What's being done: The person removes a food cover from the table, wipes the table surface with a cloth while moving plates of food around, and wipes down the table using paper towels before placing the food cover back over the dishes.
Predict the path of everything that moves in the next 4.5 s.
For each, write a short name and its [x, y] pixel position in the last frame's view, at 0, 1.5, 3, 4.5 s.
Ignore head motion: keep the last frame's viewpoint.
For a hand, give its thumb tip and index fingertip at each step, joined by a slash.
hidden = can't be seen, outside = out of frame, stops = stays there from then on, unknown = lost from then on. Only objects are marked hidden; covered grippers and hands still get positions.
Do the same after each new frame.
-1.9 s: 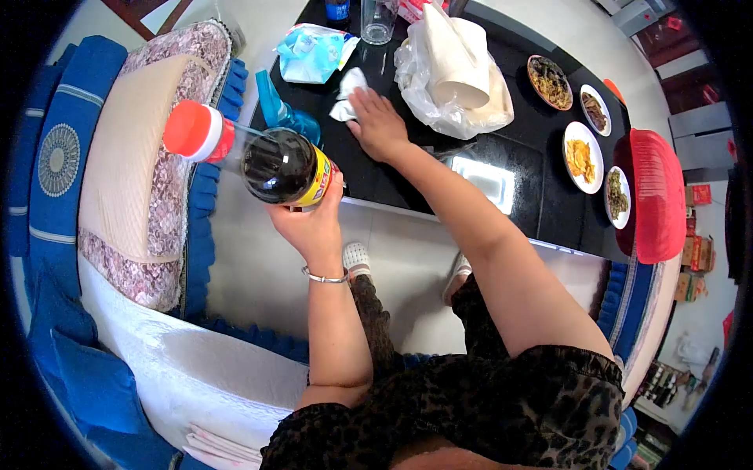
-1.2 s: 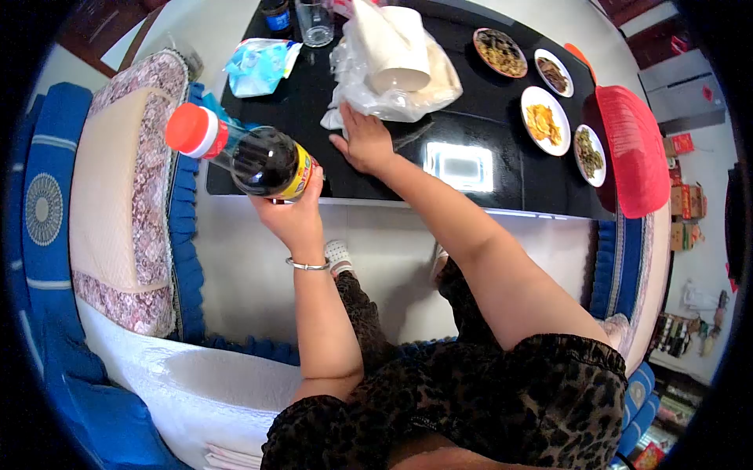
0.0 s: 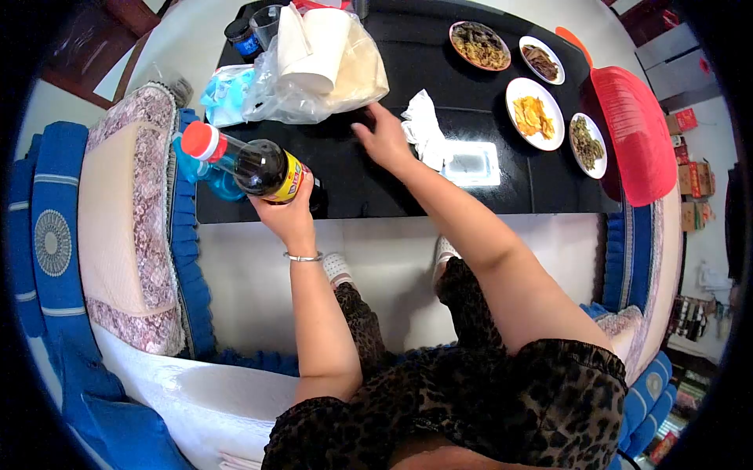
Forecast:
dark sauce bottle with red cap: [260, 168] [301, 139] stops
white paper wipe: [425, 129] [418, 127] [536, 165] [568, 167]
blue spray bottle: [215, 175] [215, 175] [397, 171] [386, 133]
left hand: [308, 172]/[266, 167] [255, 199]/[219, 201] [424, 195]/[388, 157] [484, 223]/[479, 182]
right hand: [358, 127]/[368, 99] [409, 163]/[413, 132] [517, 174]/[534, 158] [552, 182]/[564, 164]

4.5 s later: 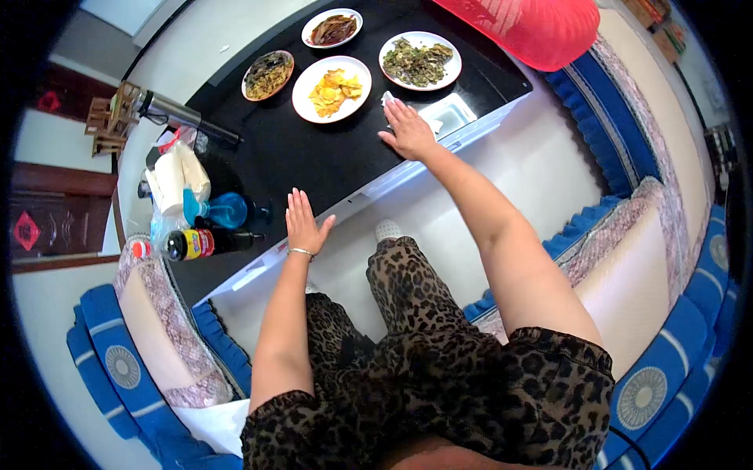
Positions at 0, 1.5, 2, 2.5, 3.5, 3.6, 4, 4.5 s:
white paper wipe: [392, 106] [378, 106] [315, 70] [304, 69] [379, 127] [407, 123] [491, 69] [497, 55]
white plate of fried eggs: [332, 89] [302, 131] [278, 165] [279, 164] [285, 145] [298, 131] [322, 108] [324, 100]
left hand: [331, 218]/[300, 191] [277, 161]/[284, 159] [260, 200]/[266, 195] [260, 200]/[266, 195] [266, 180]/[273, 177] [275, 165]/[282, 162] [292, 136]/[298, 137] [316, 153]/[313, 153]
right hand: [380, 134]/[387, 106] [356, 135]/[355, 107] [307, 102]/[313, 79] [300, 96]/[300, 76] [365, 155]/[353, 133] [393, 151]/[382, 126] [485, 88]/[488, 72] [487, 75]/[494, 57]

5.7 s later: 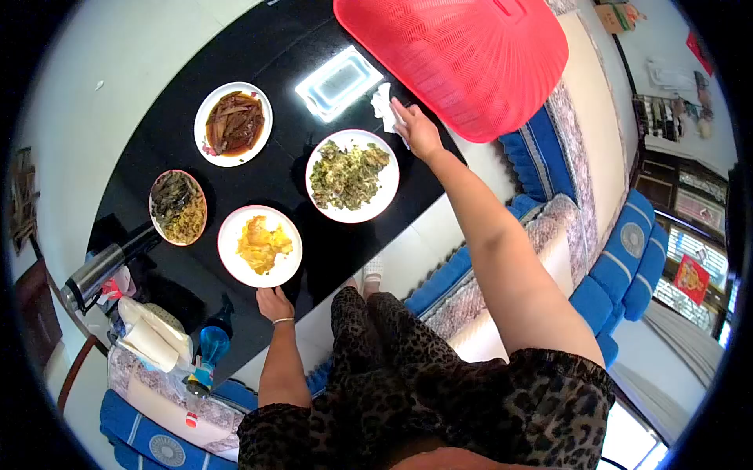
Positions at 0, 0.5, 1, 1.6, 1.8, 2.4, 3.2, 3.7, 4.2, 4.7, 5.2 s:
white paper wipe: [386, 109] [356, 71] [306, 18] [324, 154] [289, 151] [357, 144] [406, 152] [418, 160] stops
white plate of green vegetables: [352, 175] [352, 175] [350, 175] [357, 234] [355, 260] [337, 203] [322, 163] stops
red mesh food cover: [461, 56] [461, 56] [461, 56] [461, 56] [461, 56] [461, 56] [461, 56] [450, 32] [475, 7] outside [254, 115]
left hand: [277, 284]/[268, 280] [330, 272]/[322, 263] [343, 217]/[333, 212] [353, 274]/[341, 266] [353, 299]/[340, 290] [336, 251]/[322, 242] [319, 208]/[311, 201] [395, 188]/[393, 188] [454, 81]/[469, 84] [402, 76]/[412, 51] [200, 316]/[204, 288]
right hand: [398, 125]/[393, 107] [369, 87]/[359, 71] [310, 35]/[304, 27] [348, 169]/[333, 165] [313, 158]/[297, 157] [381, 150]/[359, 148] [420, 168]/[409, 159] [533, 104]/[509, 100] [596, 68]/[563, 62] [657, 60]/[607, 20] [450, 82]/[406, 62]

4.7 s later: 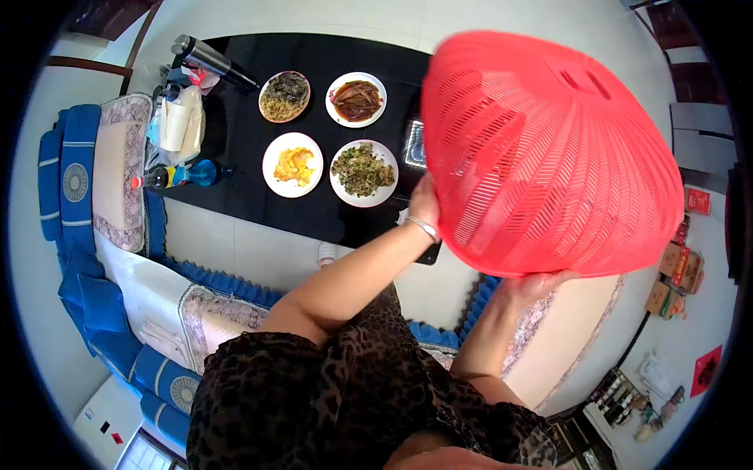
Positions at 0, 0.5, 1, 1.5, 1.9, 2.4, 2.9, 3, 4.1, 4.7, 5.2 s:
white paper wipe: [404, 216] [404, 216] [404, 216] [411, 220] [414, 211] [459, 110] [429, 143] [427, 131] [439, 252] [388, 330] [333, 382]
red mesh food cover: [547, 155] [360, 114] [316, 128] [320, 136] [325, 139] [322, 135] [325, 132] [326, 132] [316, 131] stops
left hand: [434, 170]/[453, 166] [237, 148]/[254, 143] [216, 218]/[248, 194] [261, 219]/[282, 210] [285, 217]/[298, 209] [280, 218]/[292, 215] [284, 214]/[295, 212] [284, 215]/[295, 213] [286, 251]/[299, 258] [300, 321]/[309, 313] [308, 378]/[310, 367]
right hand: [580, 276]/[573, 237] [433, 180]/[432, 161] [324, 205]/[319, 194] [398, 231]/[405, 222] [414, 225]/[412, 210] [460, 119]/[459, 113] [432, 157]/[428, 142] [431, 143]/[428, 129] [436, 257]/[443, 251] [393, 327]/[390, 321] [349, 360]/[335, 357]

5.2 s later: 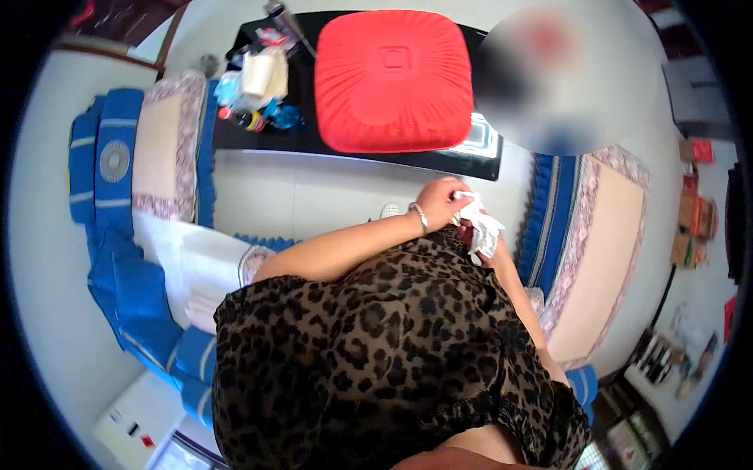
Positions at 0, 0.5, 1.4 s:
white paper wipe: [478, 223] [551, 225] [622, 223]
left hand: [470, 200]/[467, 195] [553, 226]/[554, 214] [623, 222]/[621, 217]
right hand: [481, 211]/[468, 212] [553, 214]/[544, 205] [628, 225]/[625, 223]

